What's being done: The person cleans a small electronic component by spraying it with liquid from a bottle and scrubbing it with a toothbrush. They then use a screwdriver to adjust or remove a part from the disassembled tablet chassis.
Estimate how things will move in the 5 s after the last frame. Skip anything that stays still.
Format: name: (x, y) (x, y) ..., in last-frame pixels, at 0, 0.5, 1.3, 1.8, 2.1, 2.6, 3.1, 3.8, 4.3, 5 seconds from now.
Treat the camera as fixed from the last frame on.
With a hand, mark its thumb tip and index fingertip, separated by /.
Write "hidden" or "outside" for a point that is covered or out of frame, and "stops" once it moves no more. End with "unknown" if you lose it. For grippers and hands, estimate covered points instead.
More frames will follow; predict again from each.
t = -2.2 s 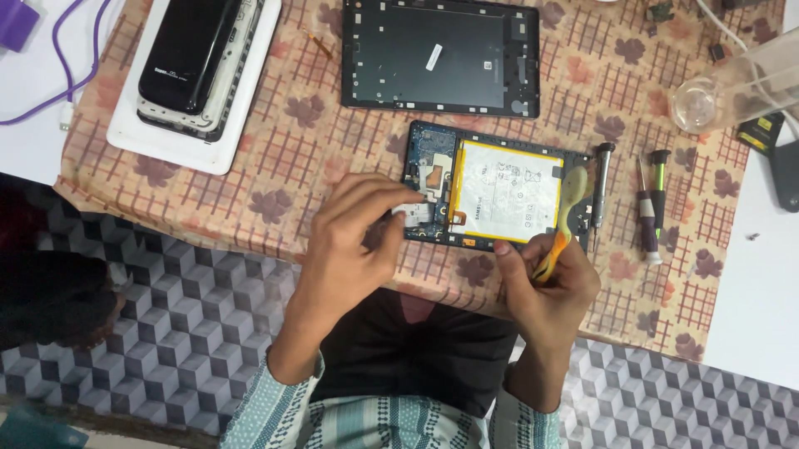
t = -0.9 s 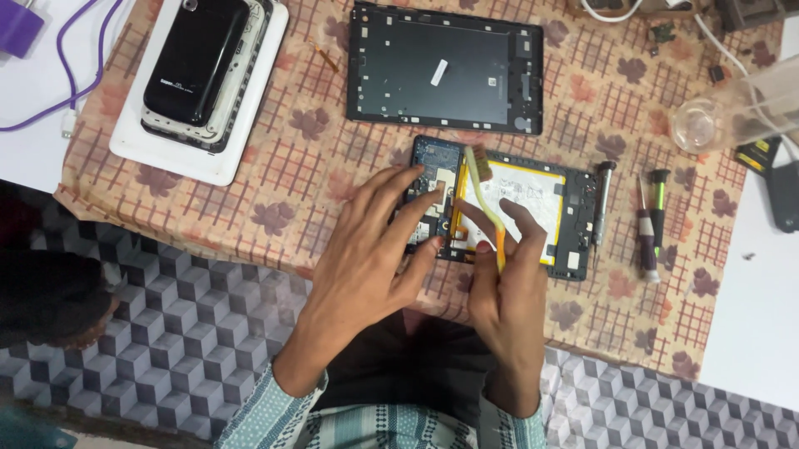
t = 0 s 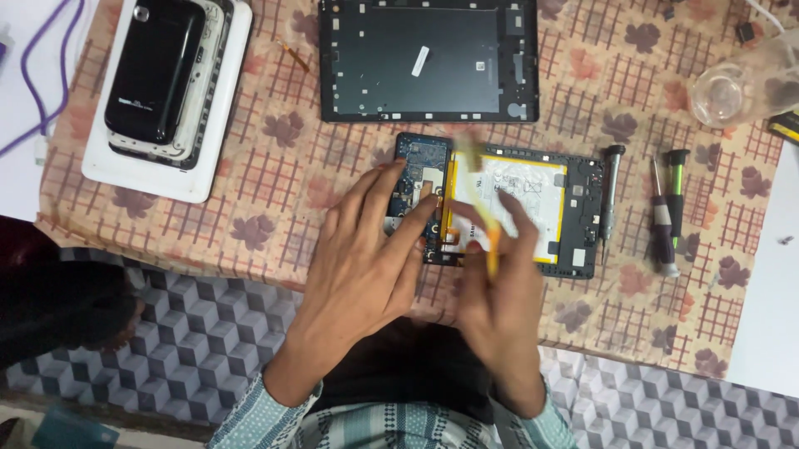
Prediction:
yellow-orange toothbrush: (487, 217) (560, 216) (565, 223) (540, 219) (703, 204) (660, 198) (643, 214) stops
silver precision screwdriver: (611, 200) (611, 200) (611, 200) (611, 200) (611, 200) (611, 200) (611, 263) (483, 274) (503, 288) (469, 289)
small silver metal shield plate: (397, 224) (411, 228) hidden hidden (433, 224) (428, 222) (434, 216) stops
left hand: (414, 246)/(426, 196) (404, 239)/(433, 205) (413, 224)/(431, 199) (398, 236)/(432, 207) (413, 222)/(430, 188) (424, 221)/(430, 194) (428, 231)/(433, 198) (429, 234)/(434, 202) (428, 229)/(432, 199) (432, 223)/(432, 201)
right hand: (476, 245)/(510, 186) (527, 257)/(557, 213) (523, 263)/(561, 221) (521, 270)/(540, 223) (669, 233)/(710, 202) (612, 237)/(636, 215) (624, 244)/(632, 244) (485, 262)/(473, 246) (492, 277)/(497, 268) (461, 283)/(479, 290)

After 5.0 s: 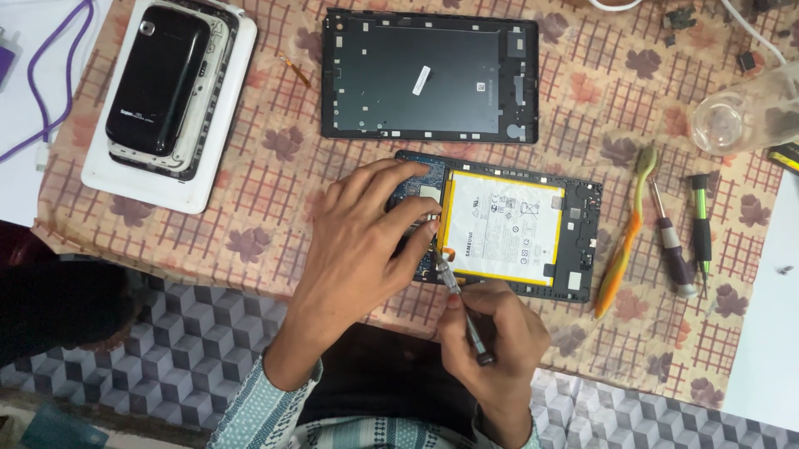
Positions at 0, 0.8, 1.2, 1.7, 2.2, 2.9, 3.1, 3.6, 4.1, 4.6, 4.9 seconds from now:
silver precision screwdriver: (459, 302) (451, 287) (460, 297) (472, 287) (471, 290) (477, 286) (476, 285) (471, 289) (465, 288) (464, 301) (459, 303)
left hand: (426, 234)/(426, 212) (407, 233)/(427, 203) (410, 238)/(428, 218) (413, 244)/(438, 221) (417, 251)/(439, 223) (451, 263)/(436, 223) (425, 244)/(421, 220) (415, 238)/(426, 208) (426, 238)/(432, 214) (435, 226)/(431, 211) (432, 226)/(432, 216)
right hand: (453, 295)/(470, 303) (442, 285)/(450, 276) (457, 292)/(463, 288) (466, 286)/(472, 278) (467, 290)/(471, 278) (474, 286)/(477, 278) (475, 285)/(479, 278) (463, 290)/(471, 278) (459, 288)/(464, 280) (456, 300)/(461, 288) (453, 306)/(461, 293)

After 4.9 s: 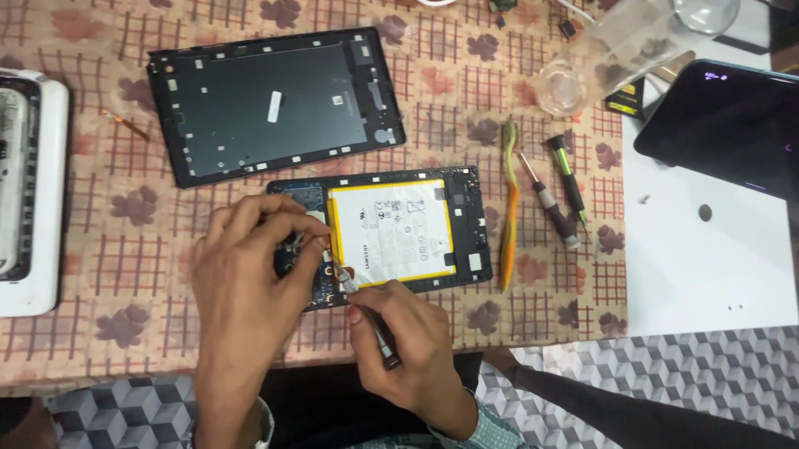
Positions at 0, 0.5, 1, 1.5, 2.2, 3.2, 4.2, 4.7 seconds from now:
silver precision screwdriver: (362, 309) (762, 326) (601, 387) (621, 312) hidden (372, 295) (382, 292) (384, 292)
left hand: (318, 243)/(316, 234) (311, 243)/(318, 235) (309, 244)/(313, 233) (309, 251)/(311, 242) (312, 250)/(322, 222) (323, 268)/(306, 205) (315, 249)/(307, 231) (319, 256)/(324, 237)
right hand: (359, 314)/(360, 299) (787, 357)/(785, 311) (741, 366)/(625, 396) (673, 295)/(623, 313) (601, 296)/(598, 271) (371, 288)/(363, 284) (380, 287)/(368, 280) (385, 291)/(371, 281)

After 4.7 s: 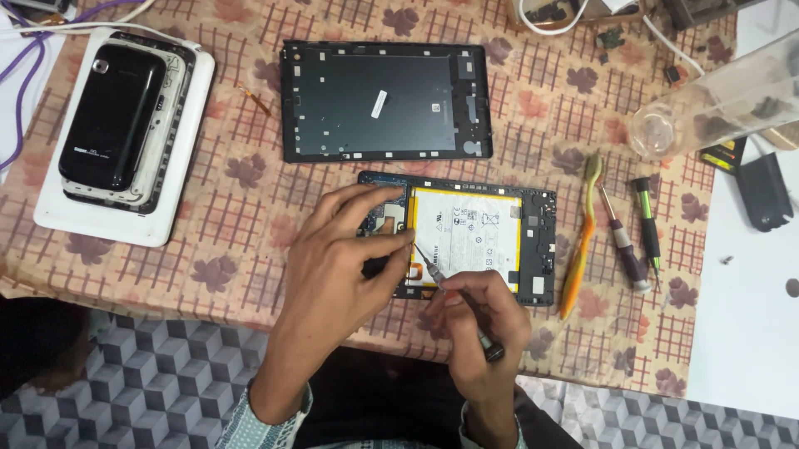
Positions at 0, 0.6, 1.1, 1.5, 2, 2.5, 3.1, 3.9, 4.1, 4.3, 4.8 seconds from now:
silver precision screwdriver: (456, 299) (453, 306) (666, 330) (625, 338) (490, 309) (450, 293) (449, 307) (442, 304) (441, 303) (439, 302) (450, 290)
left hand: (403, 253)/(411, 237) (405, 248)/(403, 232) (416, 255)/(408, 236) (406, 247)/(413, 233) (402, 254)/(403, 234) (393, 246)/(403, 228) (378, 230)/(389, 189) (389, 244)/(389, 188) (392, 243)/(393, 189) (390, 247)/(397, 199) (385, 237)/(395, 199)
right hand: (457, 299)/(445, 287) (456, 299)/(446, 288) (677, 354)/(655, 343) (716, 379)/(654, 336) (502, 304)/(491, 299) (445, 290)/(439, 291) (444, 299)/(438, 304) (439, 298)/(433, 304) (440, 297)/(435, 307) (438, 297)/(435, 309) (449, 282)/(443, 289)

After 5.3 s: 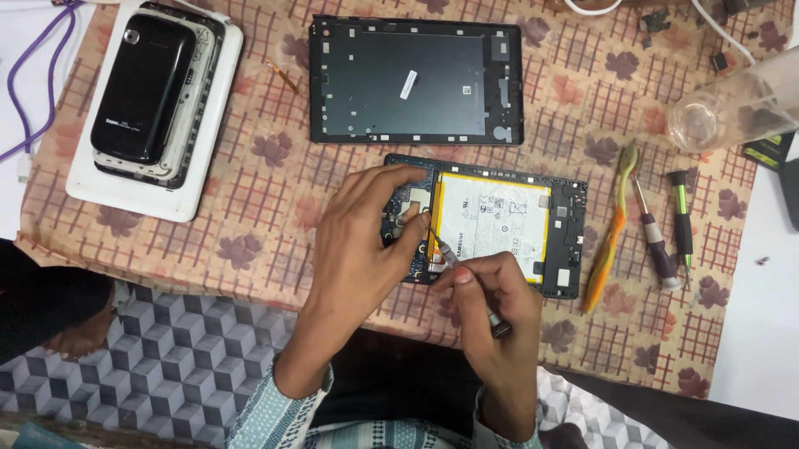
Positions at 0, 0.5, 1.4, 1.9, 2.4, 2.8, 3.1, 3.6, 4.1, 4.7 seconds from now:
small silver metal shield plate: (407, 226) (404, 224) (406, 223) (411, 217) (405, 219) (406, 221) (404, 219) (409, 216) (410, 220) (378, 245)
left hand: (420, 216)/(416, 173) (410, 217)/(425, 172) (418, 218)/(428, 183) (417, 219)/(430, 187) (419, 216)/(423, 186) (421, 217)/(425, 189) (420, 215)/(425, 190) (423, 213)/(429, 190) (423, 212)/(429, 189) (400, 207)/(408, 211)

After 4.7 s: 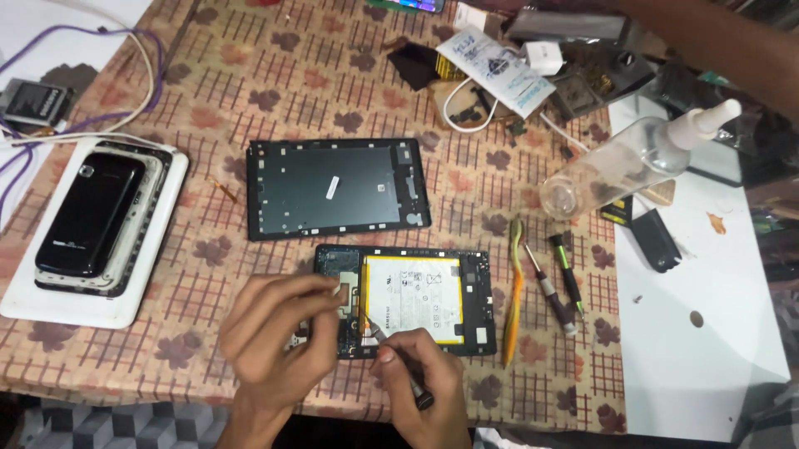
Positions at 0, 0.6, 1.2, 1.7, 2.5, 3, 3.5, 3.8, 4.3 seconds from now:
silver precision screwdriver: (392, 353) (407, 346) (413, 347) (417, 350) (422, 345) (423, 338) stops
small silver metal shield plate: (306, 329) (287, 333) (283, 325) (333, 324) (324, 318) (343, 312) (338, 343) stops
left hand: (325, 293)/(332, 295) (300, 362)/(270, 308) (293, 328)/(300, 303) (323, 315)/(329, 307) (321, 338)/(307, 266) (324, 330)/(326, 296) (319, 334)/(311, 320) (317, 354)/(319, 314) (334, 361)/(323, 324)
right hand: (386, 352)/(383, 358) (405, 344)/(401, 346) (412, 345)/(403, 350) (417, 345)/(403, 352) (418, 340)/(397, 355) (403, 342)/(397, 348) (379, 355)/(388, 348) (381, 355)/(391, 345) (372, 359)/(387, 343)

